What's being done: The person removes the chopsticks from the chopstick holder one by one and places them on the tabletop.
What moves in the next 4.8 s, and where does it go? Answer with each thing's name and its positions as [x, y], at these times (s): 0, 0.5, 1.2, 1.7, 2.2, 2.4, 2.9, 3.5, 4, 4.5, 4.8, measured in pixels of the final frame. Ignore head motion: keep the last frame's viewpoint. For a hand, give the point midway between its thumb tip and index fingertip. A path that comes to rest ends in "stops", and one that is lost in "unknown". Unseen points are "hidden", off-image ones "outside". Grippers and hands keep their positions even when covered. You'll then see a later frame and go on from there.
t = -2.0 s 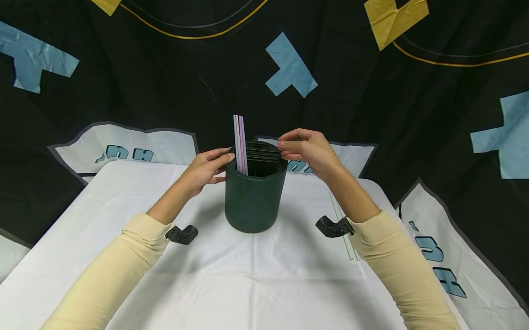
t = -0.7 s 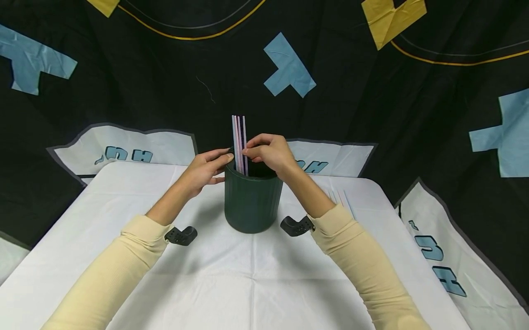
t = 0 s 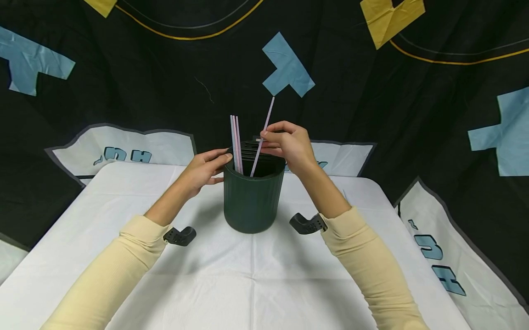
purple straw-like chopstick: [263, 138] [289, 132] [327, 162] [334, 196] [337, 217] [336, 219] [335, 222] stops
right hand: [265, 132] [302, 113] [335, 141] [336, 178] [333, 197] [333, 199] [331, 202] [332, 204] [331, 187] [305, 154] [279, 145]

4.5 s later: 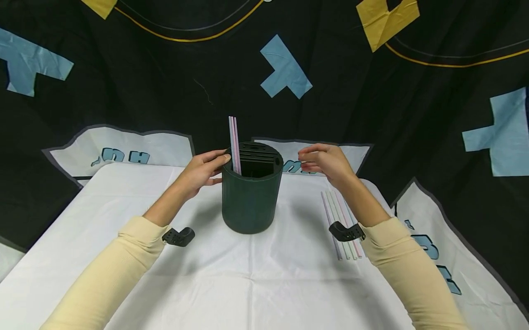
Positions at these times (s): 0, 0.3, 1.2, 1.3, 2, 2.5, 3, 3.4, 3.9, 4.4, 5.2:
purple straw-like chopstick: [238, 149] [238, 149] [238, 149] [238, 149] [240, 149] [253, 140] [280, 129] [308, 136] [318, 177] [324, 206] [325, 222]
right hand: [302, 154] [276, 146] [239, 150] [239, 150] [241, 149] [255, 136] [290, 113] [318, 116] [322, 157] [324, 188] [323, 203]

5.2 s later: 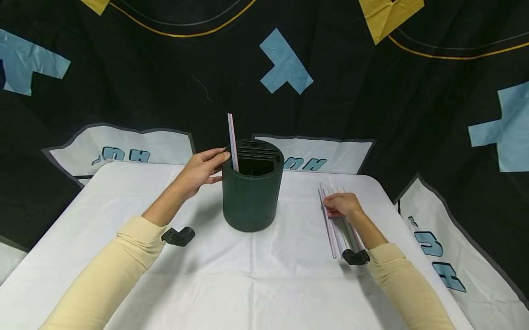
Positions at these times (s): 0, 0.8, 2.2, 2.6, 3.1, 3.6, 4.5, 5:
pink straw-like chopstick: [235, 147] [235, 147] [235, 147] [235, 147] [234, 147] [243, 140] [290, 124] [315, 153]
right hand: [325, 201] [327, 195] [242, 146] [236, 148] [236, 150] [245, 141] [300, 108] [322, 135]

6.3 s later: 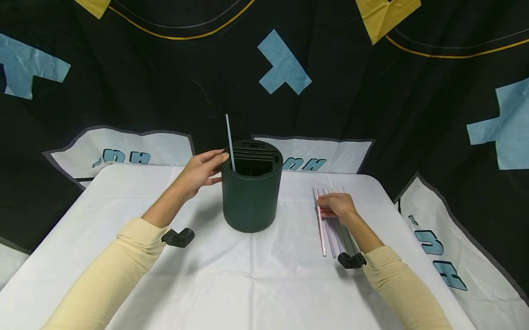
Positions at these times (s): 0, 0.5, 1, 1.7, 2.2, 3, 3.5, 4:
light blue straw-like chopstick: [231, 148] [231, 148] [231, 148] [231, 148] [231, 148] [231, 148] [235, 144] [254, 137]
right hand: [319, 201] [319, 203] [322, 204] [307, 161] [262, 146] [232, 152] [236, 148] [254, 136]

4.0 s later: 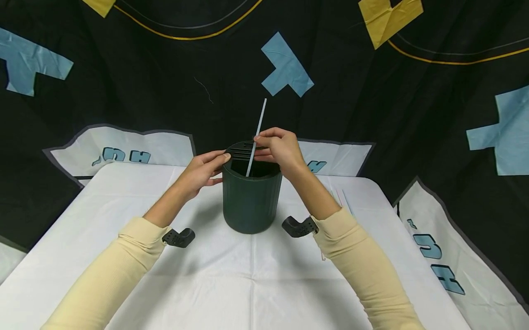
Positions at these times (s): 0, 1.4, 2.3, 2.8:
light blue straw-like chopstick: [256, 138] [306, 157] [311, 211] [311, 223]
right hand: [257, 137] [313, 140] [312, 194] [312, 203]

